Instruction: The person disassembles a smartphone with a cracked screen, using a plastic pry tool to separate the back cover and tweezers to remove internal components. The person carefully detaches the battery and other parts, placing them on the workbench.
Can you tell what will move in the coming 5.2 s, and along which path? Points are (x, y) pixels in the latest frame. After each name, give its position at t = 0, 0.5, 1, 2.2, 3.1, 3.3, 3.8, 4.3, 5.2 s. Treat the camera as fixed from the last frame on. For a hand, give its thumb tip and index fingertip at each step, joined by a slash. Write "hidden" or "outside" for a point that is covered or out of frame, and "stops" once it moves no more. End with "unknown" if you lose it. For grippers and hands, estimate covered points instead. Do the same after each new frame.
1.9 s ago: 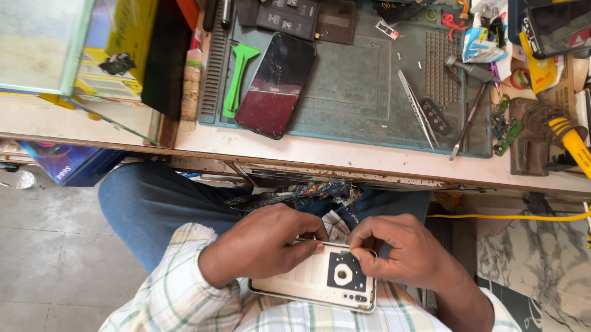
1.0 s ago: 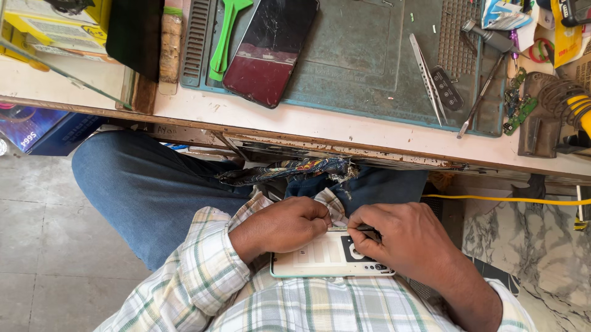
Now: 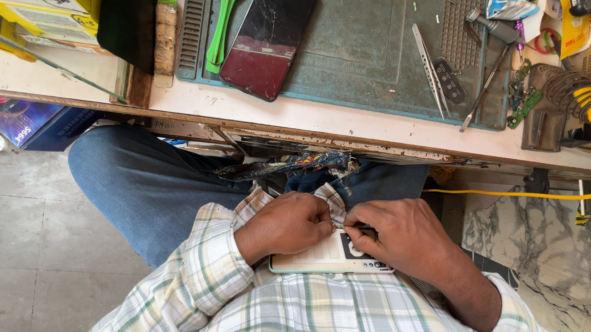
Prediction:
white phone back cover: (330, 252) (333, 252) (334, 254) (342, 268) (340, 268) (341, 269) (339, 269) (341, 266) (346, 269)
left hand: (330, 229)/(320, 231) (333, 226)/(323, 227) (333, 228)/(326, 226) (341, 236)/(334, 225) (333, 238)/(333, 227) (331, 240)/(334, 232) (342, 236)/(331, 232) (341, 228)/(337, 222) (340, 239)/(340, 224)
right hand: (349, 233)/(353, 223) (353, 232)/(352, 216) (353, 230)/(352, 217) (363, 240)/(369, 224) (364, 240)/(369, 226) (364, 241)/(368, 226) (368, 244)/(366, 232) (360, 242)/(371, 227) (369, 242)/(375, 230)

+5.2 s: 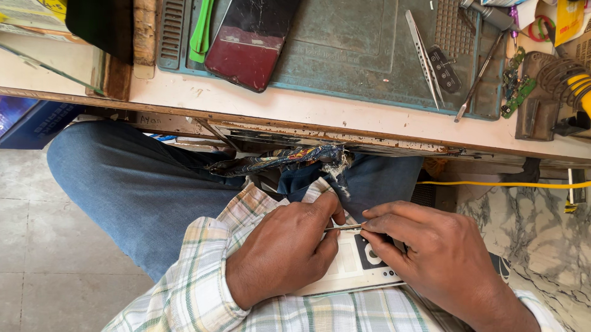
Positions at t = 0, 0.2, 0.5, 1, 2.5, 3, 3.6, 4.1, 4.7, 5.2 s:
white phone back cover: (342, 266) (343, 266) (345, 270) (347, 271) (350, 274) (352, 275) (352, 275) (349, 276) (341, 273) (344, 266)
left hand: (335, 236)/(335, 221) (335, 237)/(336, 222) (343, 240)/(340, 217) (336, 245)/(343, 222) (350, 237)/(337, 232) (354, 235)/(337, 224) (351, 238)/(338, 226) (347, 235)/(336, 228) (339, 238)/(336, 235) (341, 237)/(351, 227)
right hand: (365, 238)/(371, 226) (364, 239)/(370, 225) (365, 243)/(372, 232) (370, 246)/(378, 236) (371, 249)/(377, 236) (373, 242)/(376, 226) (367, 242)/(374, 229) (361, 244)/(367, 229) (365, 239)/(361, 228) (393, 202)/(389, 190)

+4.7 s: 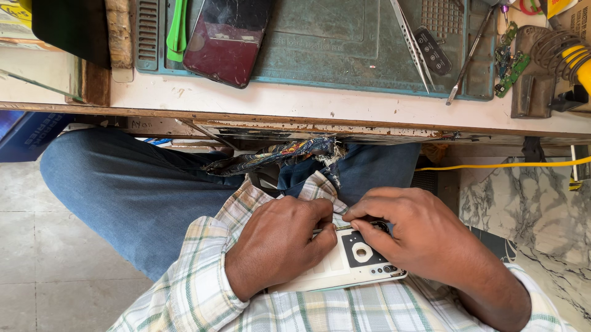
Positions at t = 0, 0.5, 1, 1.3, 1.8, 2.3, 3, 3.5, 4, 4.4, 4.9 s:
white phone back cover: (334, 264) (336, 257) (331, 247) (327, 246) (323, 251) (322, 260) stops
metal tweezers: (412, 42) (412, 42) (412, 42) (412, 42) (472, 106) (386, 213) stops
left hand: (331, 230)/(329, 226) (333, 229)/(343, 218) (323, 218)/(335, 214) (323, 217)/(336, 213) (323, 226)/(335, 222) (323, 232)/(334, 227) stops
right hand: (357, 229)/(353, 218) (382, 189)/(378, 178) (490, 38)/(488, 26) (428, 57)/(441, 37) (433, 147)/(440, 105) (359, 233)/(353, 225) stops

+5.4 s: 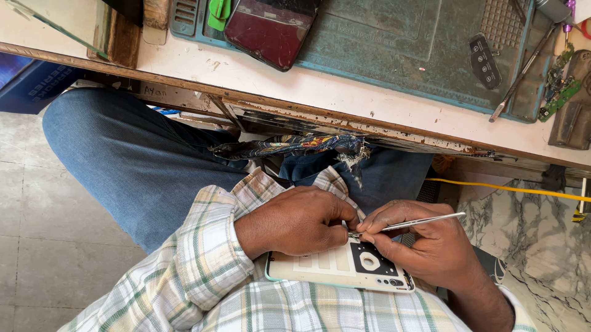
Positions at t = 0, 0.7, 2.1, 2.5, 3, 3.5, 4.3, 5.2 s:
metal tweezers: (410, 224) (410, 222) (406, 223) (404, 225) (410, 223) (428, 235) stops
left hand: (344, 237)/(351, 230) (345, 237)/(351, 230) (344, 220)/(350, 224) (344, 222)/(350, 224) (344, 225)/(351, 227) (355, 236)/(358, 230) (357, 236)/(365, 230) (358, 238)/(362, 234)
right hand: (375, 239)/(371, 229) (376, 240)/(372, 228) (372, 238)/(368, 227) (369, 238)/(364, 227) (372, 236)/(368, 225) (392, 246)/(390, 235) (388, 243)/(386, 233) (387, 245)/(386, 235)

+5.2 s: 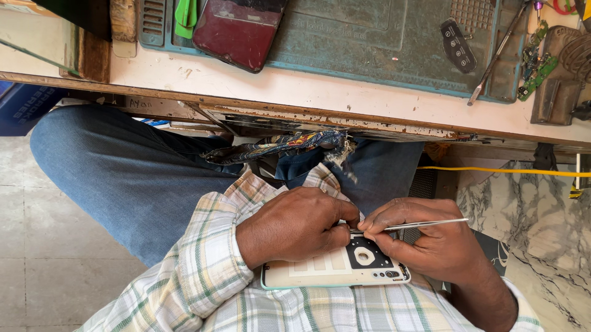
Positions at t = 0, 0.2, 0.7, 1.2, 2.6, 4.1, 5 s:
white phone back cover: (334, 263) (334, 263) (333, 263) (334, 262) (322, 261) stops
metal tweezers: (412, 226) (412, 224) (414, 230) (422, 228) (417, 220) (413, 224) (407, 214)
left hand: (345, 233)/(350, 229) (345, 234)/(351, 228) (344, 236)/(350, 228) (344, 233)/(353, 228) (345, 239)/(351, 250) stops
right hand: (376, 238)/(373, 229) (376, 238)/(374, 228) (377, 242)/(375, 233) (382, 240)/(383, 226) (381, 242)/(386, 225) (376, 242)/(382, 229) (375, 238)/(380, 226)

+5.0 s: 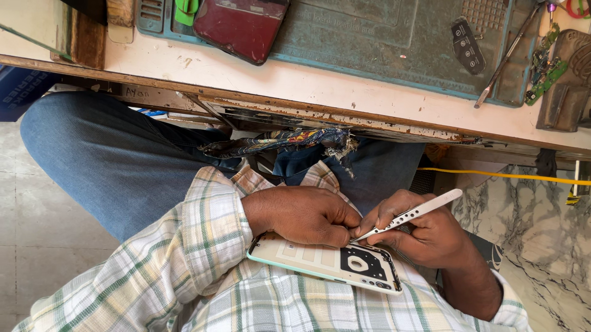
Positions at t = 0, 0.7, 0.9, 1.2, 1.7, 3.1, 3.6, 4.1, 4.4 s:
white phone back cover: (324, 262) (324, 261) (326, 257) (319, 259) (317, 254) (313, 253) (313, 250) (315, 253) (315, 255)
metal tweezers: (409, 216) (411, 220) (419, 215) (474, 189) (546, 59) hidden (513, 84) stops
thin metal scraper tool: (507, 57) (507, 57) (507, 57) (507, 57) (507, 57) (507, 57) (507, 57) (493, 76) (497, 80)
left hand: (348, 238)/(348, 247) (347, 239)/(344, 248) (351, 238)/(351, 245) (340, 236)/(344, 237) (342, 229)/(350, 233) (335, 232)/(346, 234) (334, 230)/(347, 238) (330, 224)/(348, 231) (320, 224)/(346, 230)
right hand: (377, 239)/(383, 226) (378, 239)/(383, 226) (385, 236)/(391, 220) (443, 204)/(431, 193) (519, 93)/(556, 63) (480, 51)/(481, 37) (478, 46)/(487, 33) (469, 46)/(479, 32) (477, 52)/(491, 44)

